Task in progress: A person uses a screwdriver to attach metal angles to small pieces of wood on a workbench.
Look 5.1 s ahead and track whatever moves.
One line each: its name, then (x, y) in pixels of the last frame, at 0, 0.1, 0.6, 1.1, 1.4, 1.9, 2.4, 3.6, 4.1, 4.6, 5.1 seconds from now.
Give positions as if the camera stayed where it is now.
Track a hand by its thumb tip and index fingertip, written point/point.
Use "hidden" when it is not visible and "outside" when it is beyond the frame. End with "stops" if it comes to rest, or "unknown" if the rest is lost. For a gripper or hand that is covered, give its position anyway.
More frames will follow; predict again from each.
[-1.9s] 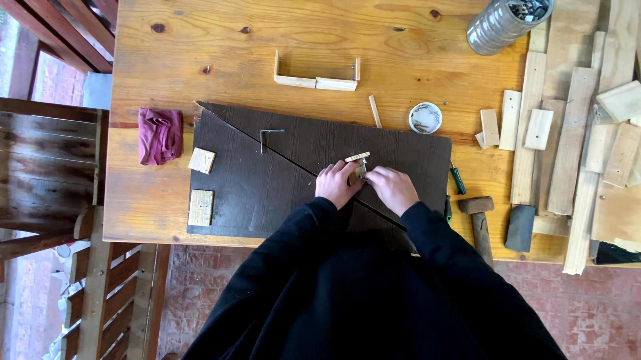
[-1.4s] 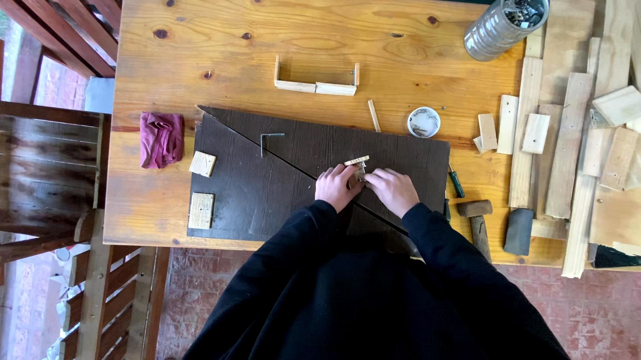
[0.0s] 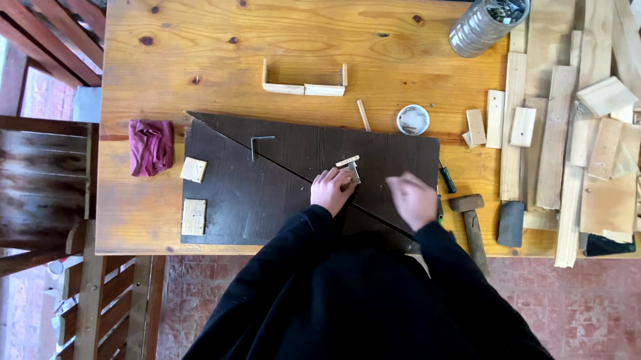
green and black screwdriver: (440, 207) (439, 206) (438, 205) (492, 185) (405, 173) (390, 174) (374, 177) stops
right hand: (386, 180)/(394, 193) (424, 180)/(423, 201) (436, 213)/(440, 202) (483, 183)/(500, 171) (418, 173)/(427, 156) (395, 176)/(405, 158) (382, 179)/(376, 162) (381, 177)/(373, 156) (373, 182)/(370, 162) (377, 183)/(374, 164) (379, 184)/(372, 164)

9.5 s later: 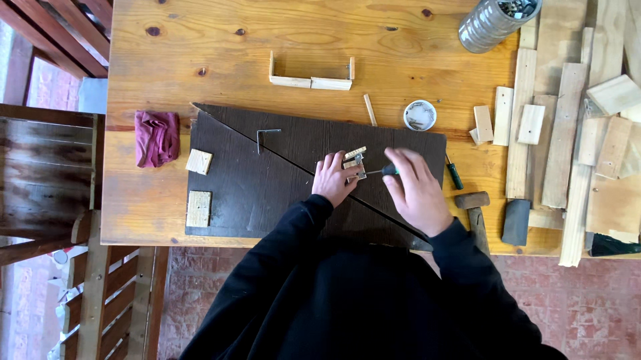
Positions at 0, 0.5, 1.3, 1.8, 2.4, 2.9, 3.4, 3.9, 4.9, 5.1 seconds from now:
wooden corner assembly with metal bracket: (357, 161) (356, 161) (356, 161) (356, 161) (355, 160) (352, 156) (358, 159) (352, 150) (344, 141) (323, 116)
green and black screwdriver: (387, 171) (386, 166) (388, 166) (384, 167) (386, 167) (448, 156) (479, 198) (449, 192) stops
left hand: (356, 180)/(359, 169) (355, 180)/(358, 170) (356, 181)/(359, 170) (356, 181)/(358, 170) (356, 185)/(359, 168) (360, 179)/(359, 165) (345, 154)/(357, 162) (358, 170)/(354, 162) (342, 155)/(335, 147) (315, 129)/(316, 129)
right hand: (387, 175)/(385, 148) (386, 167)/(383, 146) (395, 172)/(388, 149) (389, 172)/(381, 150) (383, 172)/(388, 157) (457, 150)/(469, 144) (471, 199)/(481, 198) (444, 204)/(449, 204) (343, 166)/(345, 164) (341, 163)/(340, 145)

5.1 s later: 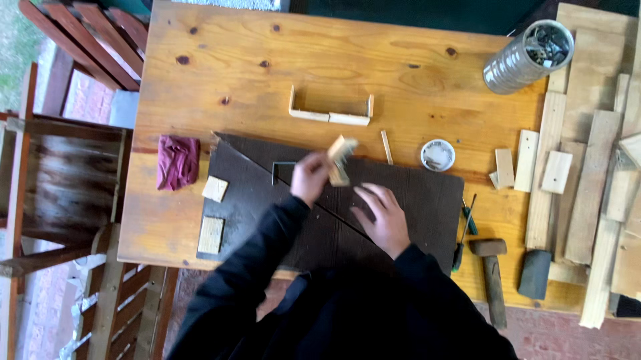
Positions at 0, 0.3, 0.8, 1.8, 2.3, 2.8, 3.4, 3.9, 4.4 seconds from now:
wooden corner assembly with metal bracket: (340, 160) (296, 52) (304, 56) (296, 98) stops
rectangular wood piece: (210, 235) (210, 235) (210, 235) (210, 235) (215, 226) (306, 208) (331, 192) stops
metal angle bracket: (277, 166) (277, 166) (277, 166) (277, 166) (277, 166) (277, 166) (277, 166) (296, 173) (367, 228)
left hand: (330, 165)/(332, 165) (290, 62)/(294, 49) (293, 68)/(300, 59) (225, 245)/(228, 238) (227, 233)/(205, 222) (309, 223)/(299, 204) (307, 178)/(300, 171) (295, 180)/(292, 171) (356, 226)/(360, 215)
right hand: (354, 207)/(355, 189) (385, 212)/(384, 201) (376, 217)/(379, 201) (383, 216)/(370, 214) (383, 240)/(376, 235) (387, 247)/(380, 243) (391, 244)/(383, 241) (383, 232)/(375, 229) (372, 221)/(370, 217)

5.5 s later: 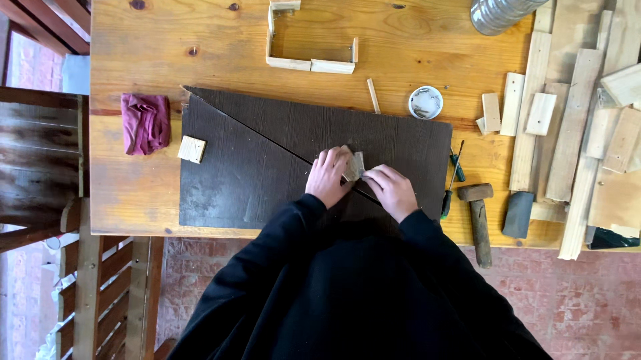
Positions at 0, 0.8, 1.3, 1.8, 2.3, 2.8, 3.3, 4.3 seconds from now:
metal angle bracket: (358, 166) (358, 168) (359, 166) (360, 167) (360, 168) (360, 169) (359, 169) (403, 159)
left hand: (352, 182)/(348, 156) (342, 182)/(357, 162) (345, 179)/(358, 159) (346, 178)/(359, 159) (347, 178)/(359, 163) (347, 177)/(361, 155) (347, 178)/(360, 162) (349, 168)/(346, 148)
right hand: (367, 177)/(365, 174) (361, 184)/(361, 182) (361, 184)/(360, 182) (362, 184)/(361, 182) (362, 184)/(360, 182) (362, 183)/(360, 182) (362, 184)/(360, 182) (399, 169)/(398, 167)

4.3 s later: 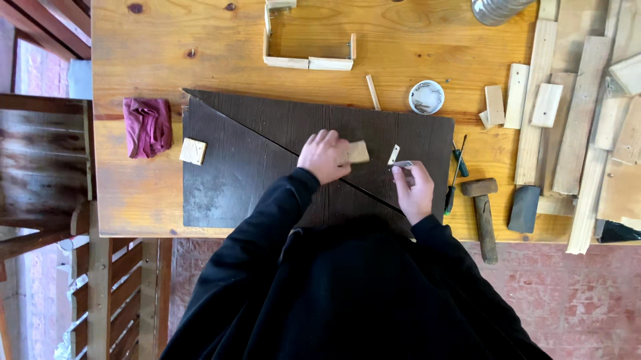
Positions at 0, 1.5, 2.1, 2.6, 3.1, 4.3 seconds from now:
metal angle bracket: (397, 159) (364, 170) stops
left hand: (348, 167)/(344, 148) (353, 174)/(365, 155) (350, 178)/(363, 161) (350, 178)/(364, 162) (350, 177)/(364, 162) (332, 155)/(341, 143)
right hand: (397, 168)/(396, 166) (369, 178)/(368, 177) stops

